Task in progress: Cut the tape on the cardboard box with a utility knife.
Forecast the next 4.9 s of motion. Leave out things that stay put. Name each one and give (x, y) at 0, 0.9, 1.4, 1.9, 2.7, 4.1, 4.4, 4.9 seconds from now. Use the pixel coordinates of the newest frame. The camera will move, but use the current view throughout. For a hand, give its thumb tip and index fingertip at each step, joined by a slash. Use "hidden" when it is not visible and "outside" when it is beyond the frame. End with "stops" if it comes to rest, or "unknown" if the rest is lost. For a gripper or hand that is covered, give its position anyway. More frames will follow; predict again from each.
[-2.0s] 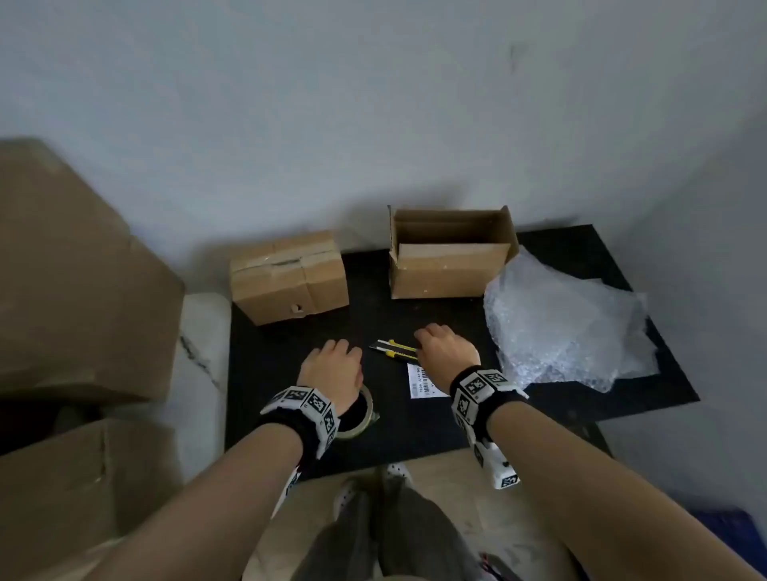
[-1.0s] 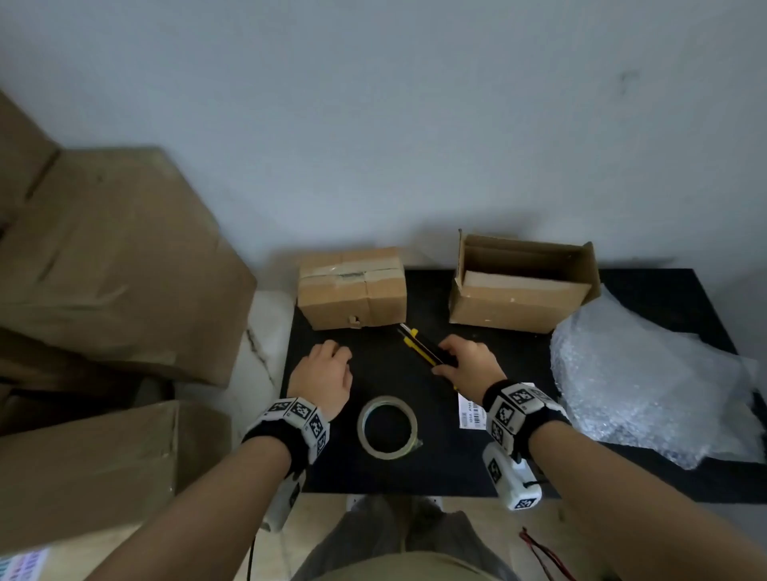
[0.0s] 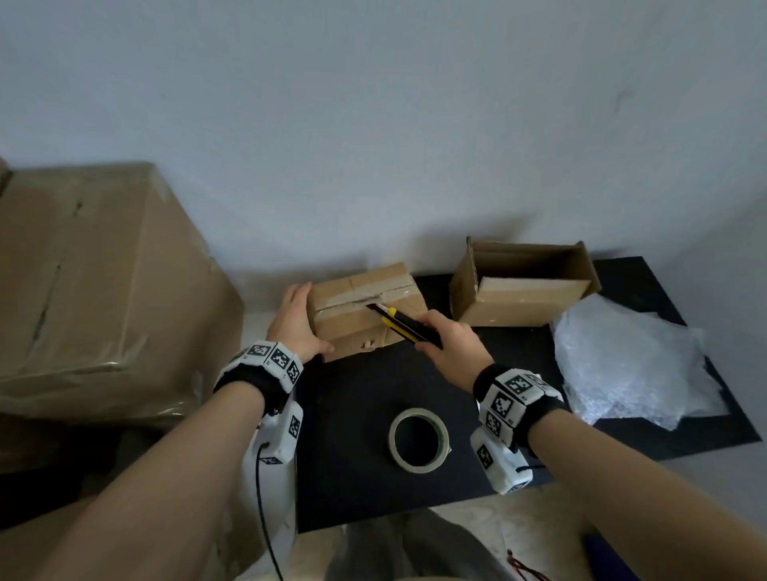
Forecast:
yellow and black utility knife: (412, 328) (388, 371) (378, 371) (382, 370) (416, 366) (493, 354) (488, 354) (496, 369)
small taped cardboard box: (364, 311) (386, 365) (387, 362) (386, 363) (384, 366) (388, 362) stops
left hand: (336, 349)/(307, 283) (348, 442)/(358, 400) (358, 430)/(360, 380) (356, 431)/(360, 379) (358, 431)/(360, 379) (410, 388)/(409, 348) stops
right hand: (418, 344)/(412, 320) (427, 415)/(399, 379) (399, 406)/(379, 372) (401, 397)/(387, 370) (441, 404)/(425, 375) (494, 361)/(485, 333) (490, 359)/(480, 332) (498, 372)/(484, 345)

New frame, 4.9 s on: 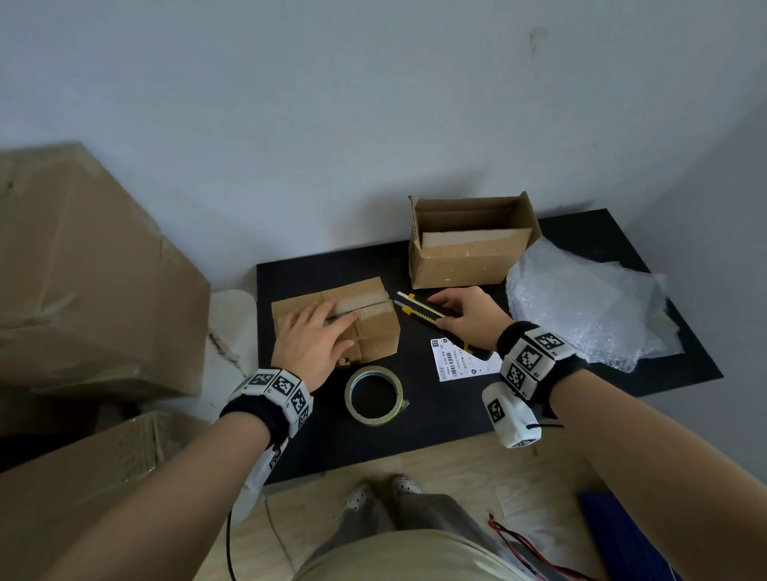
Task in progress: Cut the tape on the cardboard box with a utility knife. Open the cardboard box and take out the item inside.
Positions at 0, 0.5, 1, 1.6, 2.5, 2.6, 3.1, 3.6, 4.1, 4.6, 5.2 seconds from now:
yellow and black utility knife: (436, 319) (453, 330) (437, 332) (437, 336) (456, 335) (454, 332) (442, 329) (442, 331) (450, 340) (462, 356) (427, 379)
small taped cardboard box: (338, 322) (339, 321) (323, 317) (320, 321) (340, 327) (344, 324) (349, 331) (344, 329) stops
left hand: (352, 338)/(355, 309) (352, 335)/(350, 298) (318, 341)/(301, 295) (279, 332)/(354, 304) (373, 354)/(357, 288) (385, 347)/(356, 289) (346, 345)/(347, 304) (345, 344)/(353, 310) (344, 342)/(350, 310) (344, 345)/(351, 312) (331, 357)/(346, 332)
right hand: (437, 321)/(426, 298) (456, 333)/(445, 311) (437, 333)/(430, 307) (436, 336)/(432, 309) (456, 337)/(455, 307) (453, 335)/(452, 306) (441, 329)/(435, 302) (444, 332)/(436, 305) (451, 337)/(439, 311) (462, 353)/(459, 329) (429, 380)/(430, 363)

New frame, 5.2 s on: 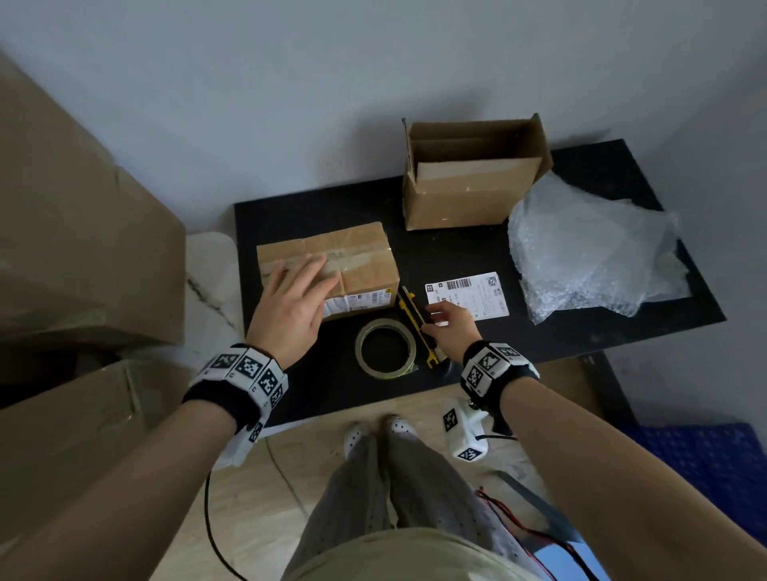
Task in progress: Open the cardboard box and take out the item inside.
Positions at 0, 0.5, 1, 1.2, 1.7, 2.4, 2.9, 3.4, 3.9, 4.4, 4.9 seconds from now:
left hand: (318, 303)/(333, 276) (304, 316)/(315, 286) (286, 316)/(316, 275) (287, 316)/(316, 270) (291, 315)/(318, 272) (308, 300)/(318, 279) (309, 305)/(313, 286) (300, 291)/(285, 250) (292, 296)/(280, 279) (296, 299)/(311, 293) (300, 313)/(287, 289)
right hand: (423, 327)/(424, 309) (413, 280)/(409, 251) (377, 287)/(364, 272) (373, 280)/(363, 269) (362, 255)/(364, 224) (369, 262)/(354, 238) (352, 242)/(353, 237) (370, 217)/(379, 212) (379, 281)/(375, 255) (372, 301)/(362, 255) (373, 307)/(348, 256)

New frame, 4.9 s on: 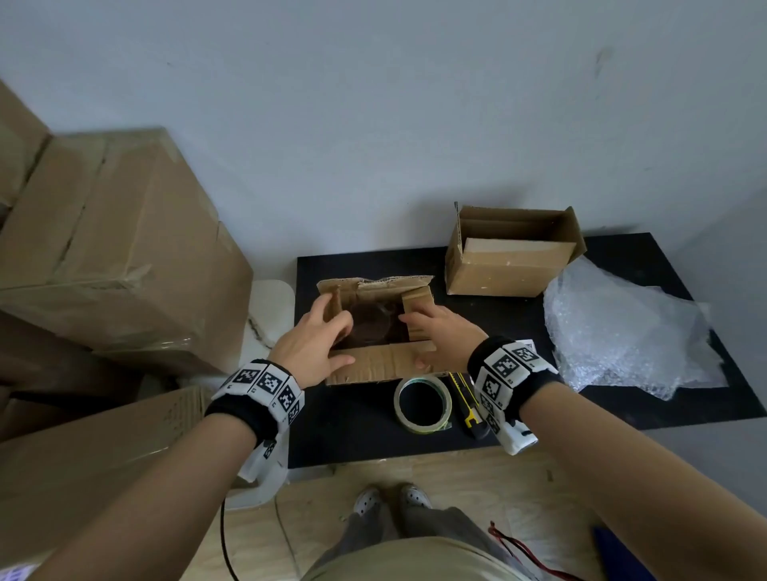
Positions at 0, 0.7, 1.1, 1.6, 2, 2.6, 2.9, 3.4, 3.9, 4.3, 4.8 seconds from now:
small taped cardboard box: (376, 329) (368, 318) (370, 318) (363, 316) stops
clear cup with handle: (374, 323) (356, 309) (347, 316) (357, 291) (416, 276) (509, 252) (548, 209) (543, 217) (529, 255) (514, 256) hidden
left hand: (354, 358)/(346, 336) (337, 348)/(318, 321) (341, 346)/(328, 310) (374, 320)/(353, 269) (429, 288)/(401, 253) (526, 256)/(484, 238) (525, 245)/(499, 219) (496, 265)/(494, 242) (488, 276)/(497, 260) (485, 272)/(483, 254) (489, 274)/(489, 255)
right hand: (419, 361)/(400, 313) (350, 351)/(337, 330) (355, 325)/(347, 321) (366, 283)/(357, 269) (448, 240)/(445, 224) (550, 248)/(549, 233) (581, 209)/(579, 193) (568, 217)/(558, 210) (544, 253)/(528, 251) (538, 252)/(523, 255) (537, 252)/(515, 257)

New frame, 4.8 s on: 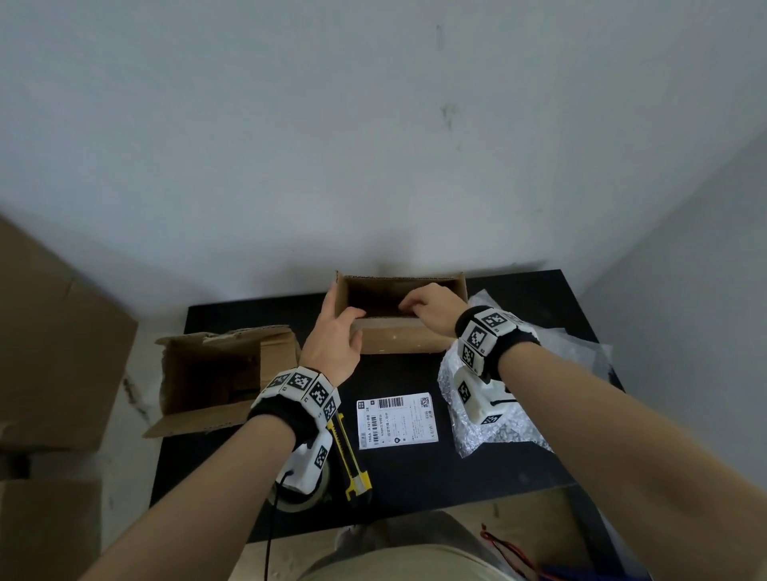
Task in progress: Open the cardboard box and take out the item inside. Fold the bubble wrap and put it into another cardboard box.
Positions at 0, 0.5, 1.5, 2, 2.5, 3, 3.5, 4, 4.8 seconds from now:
bubble wrap sheet: (509, 383) (509, 383) (506, 358) (521, 356) (545, 369) (533, 351) (514, 365) (513, 322) (491, 339)
left hand: (361, 332)/(364, 311) (406, 335)/(416, 312) (470, 396)/(479, 371) (501, 377)/(506, 356) (504, 321)/(514, 319) (508, 322)/(528, 304) (489, 314)/(498, 310) (453, 292)/(465, 290) (440, 294)/(446, 297)
right hand: (416, 306)/(399, 309) (446, 317)/(441, 304) (511, 404)/(494, 369) (525, 364)/(518, 359) (638, 314)/(617, 325) (556, 344)/(556, 332) (497, 381)/(479, 387) (507, 343)/(494, 346) (537, 345)/(526, 335)

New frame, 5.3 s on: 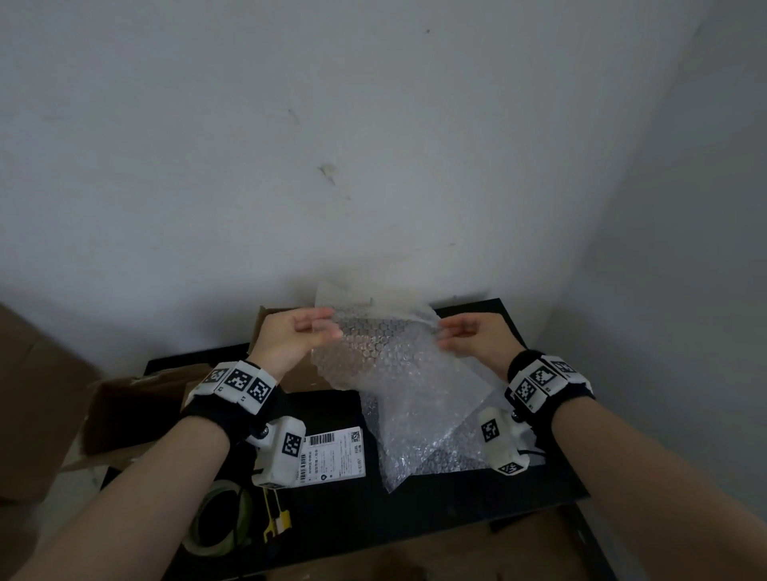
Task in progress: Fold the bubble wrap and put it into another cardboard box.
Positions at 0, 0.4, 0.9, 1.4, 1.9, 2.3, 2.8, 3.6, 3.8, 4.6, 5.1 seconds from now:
bubble wrap sheet: (378, 335) (389, 309) (387, 279) (378, 290) (367, 340) (339, 316) (328, 301) (301, 322) (296, 329) (284, 351) (288, 341)
left hand: (340, 334)/(335, 313) (373, 325)/(356, 289) (373, 278)/(367, 283) (349, 291)/(354, 281) (315, 314)/(333, 314) (305, 307)/(308, 298) (287, 337)/(291, 335) (282, 365)/(269, 325) (282, 365)/(268, 323) (283, 372)/(269, 340) (282, 346)/(285, 336)
right hand: (439, 344)/(439, 326) (428, 274)/(428, 273) (423, 245)/(441, 212) (408, 294)/(405, 283) (402, 307)/(385, 305) (357, 300)/(361, 302) (349, 282)/(347, 271) (324, 301)/(302, 300) (312, 309)/(294, 314) (284, 374)/(282, 364) (295, 335)/(295, 333)

